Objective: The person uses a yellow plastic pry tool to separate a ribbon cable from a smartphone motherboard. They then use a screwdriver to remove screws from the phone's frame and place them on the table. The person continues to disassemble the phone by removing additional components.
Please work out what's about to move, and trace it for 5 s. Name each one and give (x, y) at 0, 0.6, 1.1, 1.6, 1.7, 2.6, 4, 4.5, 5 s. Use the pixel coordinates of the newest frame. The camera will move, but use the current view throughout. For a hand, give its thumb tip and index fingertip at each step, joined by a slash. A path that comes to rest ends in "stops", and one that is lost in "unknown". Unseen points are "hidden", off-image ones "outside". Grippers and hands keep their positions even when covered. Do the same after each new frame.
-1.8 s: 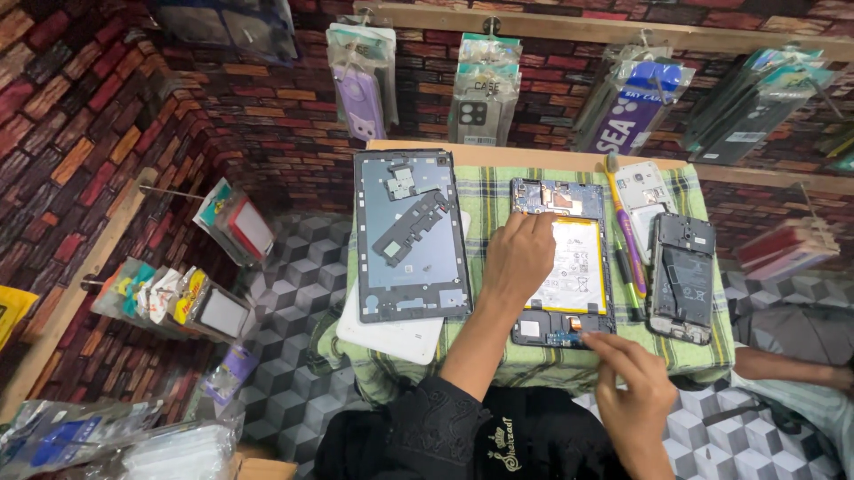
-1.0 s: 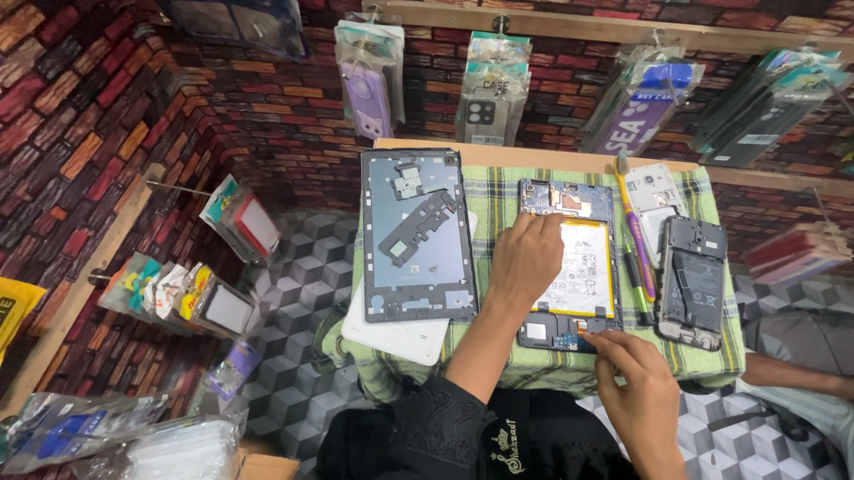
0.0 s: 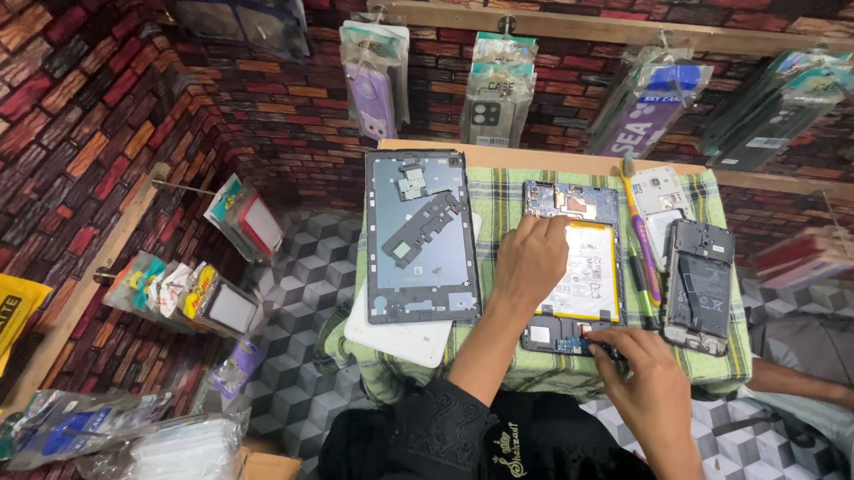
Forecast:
right hand: (595, 351)/(594, 335) (597, 350)/(595, 339) (614, 367)/(592, 343) (614, 359)/(596, 338) (614, 359)/(595, 338) (609, 359)/(594, 345) (614, 358)/(594, 332) (611, 359)/(592, 337) (612, 367)/(593, 343)

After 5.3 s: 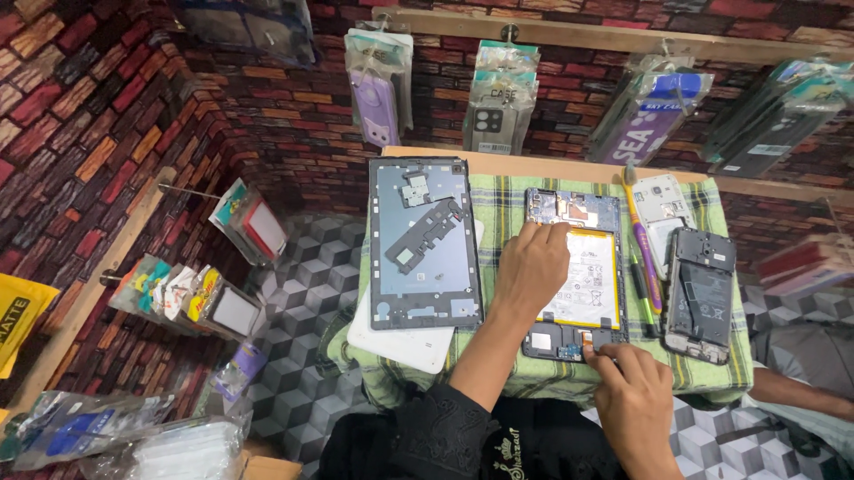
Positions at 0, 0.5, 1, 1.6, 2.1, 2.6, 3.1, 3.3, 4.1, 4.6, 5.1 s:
black plastic inner cover plate: (424, 236) (424, 236) (424, 236) (424, 236) (424, 236) (424, 236) (424, 236) (424, 236) (424, 236) (424, 236) (434, 218)
left hand: (559, 243)/(564, 229) (561, 242)/(566, 229) (561, 240)/(567, 227) (557, 240)/(563, 226) (556, 241)/(562, 227) (556, 241)/(560, 226) (553, 243)/(557, 230) (553, 246)/(558, 233) (551, 239)/(555, 228) (565, 259)/(565, 232) (432, 253)/(418, 219)
right hand: (606, 377)/(590, 353) (602, 370)/(590, 349) (612, 342)/(609, 329) (599, 345)/(597, 337) (602, 347)/(592, 340) (605, 345)/(589, 337) (595, 346)/(588, 346) (591, 361)/(583, 347) (644, 335)/(644, 321) (663, 367)/(666, 352) (619, 414)/(618, 398)

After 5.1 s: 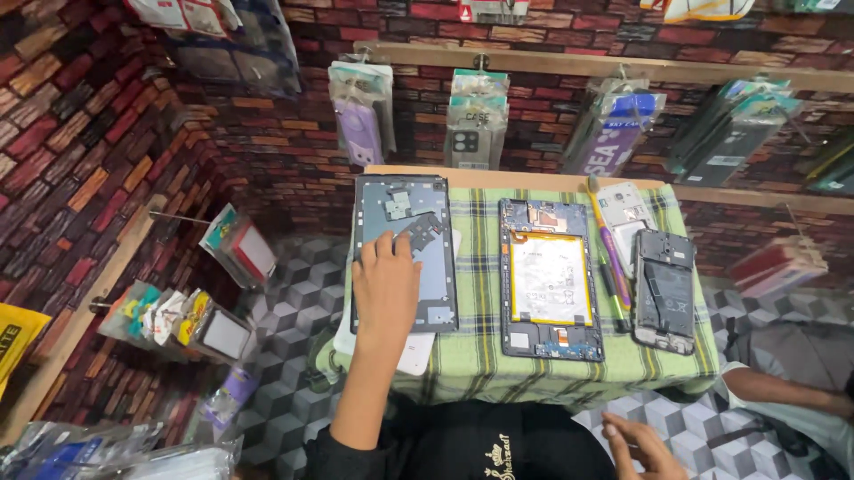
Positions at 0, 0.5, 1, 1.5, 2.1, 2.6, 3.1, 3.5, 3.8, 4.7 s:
black plastic inner cover plate: (416, 233) (412, 237) (392, 277) (401, 277) (406, 260) (398, 243) (571, 328) (570, 339) (567, 336) (560, 336)
left hand: (418, 268)/(403, 236) (397, 262)/(394, 233) (376, 264)/(374, 245) (411, 296)/(379, 244) (401, 283)/(395, 239) (377, 273)/(389, 239) (536, 354)/(553, 331) (545, 354)/(562, 335) (537, 356)/(557, 335) (534, 348)/(538, 330)
right hand: (607, 419)/(605, 404) (595, 435)/(594, 420) (603, 437)/(601, 421) (594, 431)/(589, 416) (601, 392)/(624, 371) (590, 361)/(609, 333) (587, 358)/(608, 332) (583, 358)/(604, 337) (582, 362)/(594, 341) (588, 370)/(594, 347)

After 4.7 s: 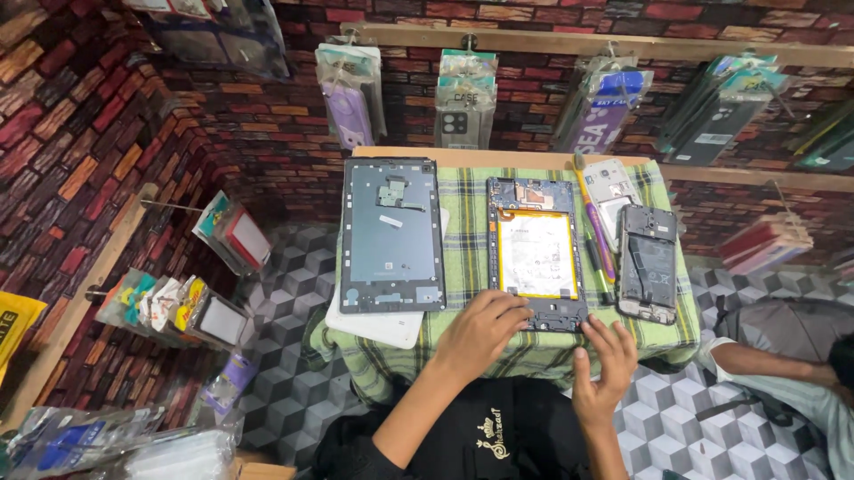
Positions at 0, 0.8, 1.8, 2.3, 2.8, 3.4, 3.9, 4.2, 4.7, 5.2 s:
green and black screwdriver: (598, 271) (598, 271) (598, 271) (598, 271) (598, 271) (598, 271) (603, 275) (626, 282) (625, 299) (622, 285)
left hand: (526, 326)/(529, 309) (529, 330)/(526, 301) (532, 331)/(528, 309) (529, 331)/(530, 307) (532, 330)/(527, 317) (532, 328)/(531, 314) (538, 325)/(526, 321) (534, 325)/(526, 318) (419, 276)/(421, 267) (406, 268)/(403, 265)
right hand: (578, 347)/(584, 325) (578, 339)/(596, 317) (574, 336)/(577, 324) (576, 336)/(579, 323) (576, 339)/(572, 325) (578, 345)/(567, 333) (601, 306)/(620, 293) (642, 300)/(650, 296) (658, 294)/(685, 295) (605, 294)/(657, 268)

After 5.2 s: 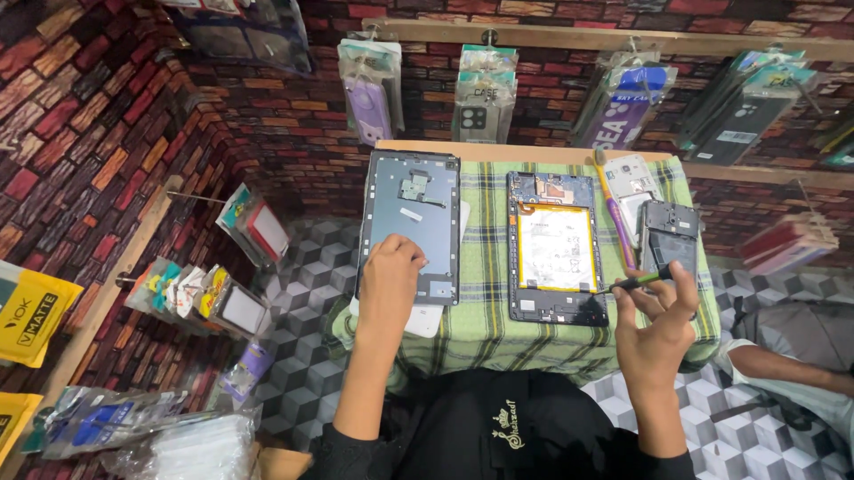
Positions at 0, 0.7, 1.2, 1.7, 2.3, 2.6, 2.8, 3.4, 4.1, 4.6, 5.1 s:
green and black screwdriver: (640, 280) (637, 284) (640, 280) (617, 285) (617, 291) (616, 291) (620, 295) (615, 301) (626, 301) stops
left hand: (423, 261)/(419, 258) (445, 291)/(443, 284) (539, 317)/(530, 312) (544, 283)/(533, 272) (551, 289)/(545, 278) (550, 290)/(551, 280) (551, 288)/(554, 275) (552, 283)/(556, 268) (563, 304)/(565, 273) stops
right hand: (622, 291)/(676, 265) (620, 295)/(672, 271) (622, 293)/(680, 266) (592, 293)/(668, 276) (592, 299)/(664, 282) (595, 300)/(661, 280) (597, 303)/(663, 285) (602, 314)/(656, 285) (605, 309)/(678, 296) (605, 312)/(677, 300) (603, 312)/(669, 305)

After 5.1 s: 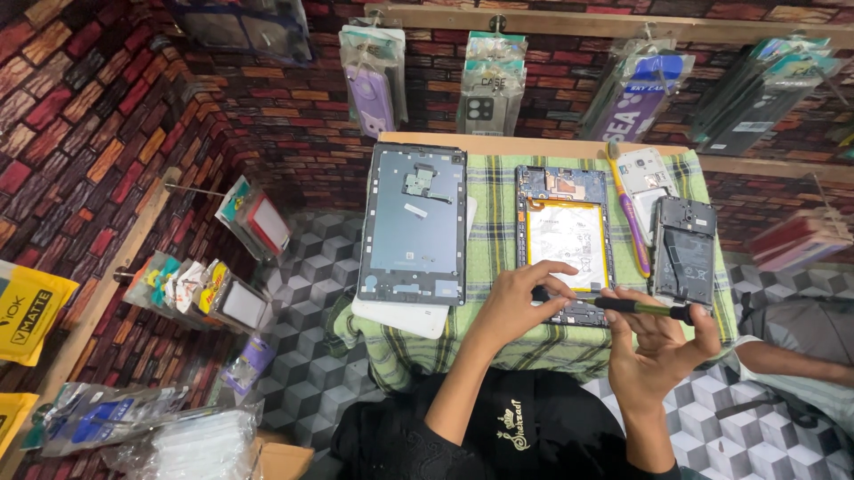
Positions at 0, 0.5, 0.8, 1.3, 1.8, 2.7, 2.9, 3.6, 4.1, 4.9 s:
green and black screwdriver: (635, 307) (633, 309) (632, 310) (624, 310) (615, 302) (617, 298) (616, 294) (600, 297) (611, 289) (617, 286)
left hand: (570, 302)/(575, 271) (572, 305)/(578, 273) (568, 282)/(565, 257) (563, 279)/(564, 258) (563, 278)/(566, 259) (563, 279)/(566, 261) (560, 281)/(565, 263) (566, 291)/(571, 277) (451, 295)/(452, 287) (448, 279)/(443, 272)
right hand: (612, 311)/(682, 304) (612, 313)/(675, 308) (614, 315)/(675, 302) (610, 315)/(665, 298) (608, 312)/(657, 286) (600, 296)/(659, 282) (606, 303)/(656, 284) (595, 304)/(639, 276) (593, 296)/(645, 276) (591, 299)/(646, 277)

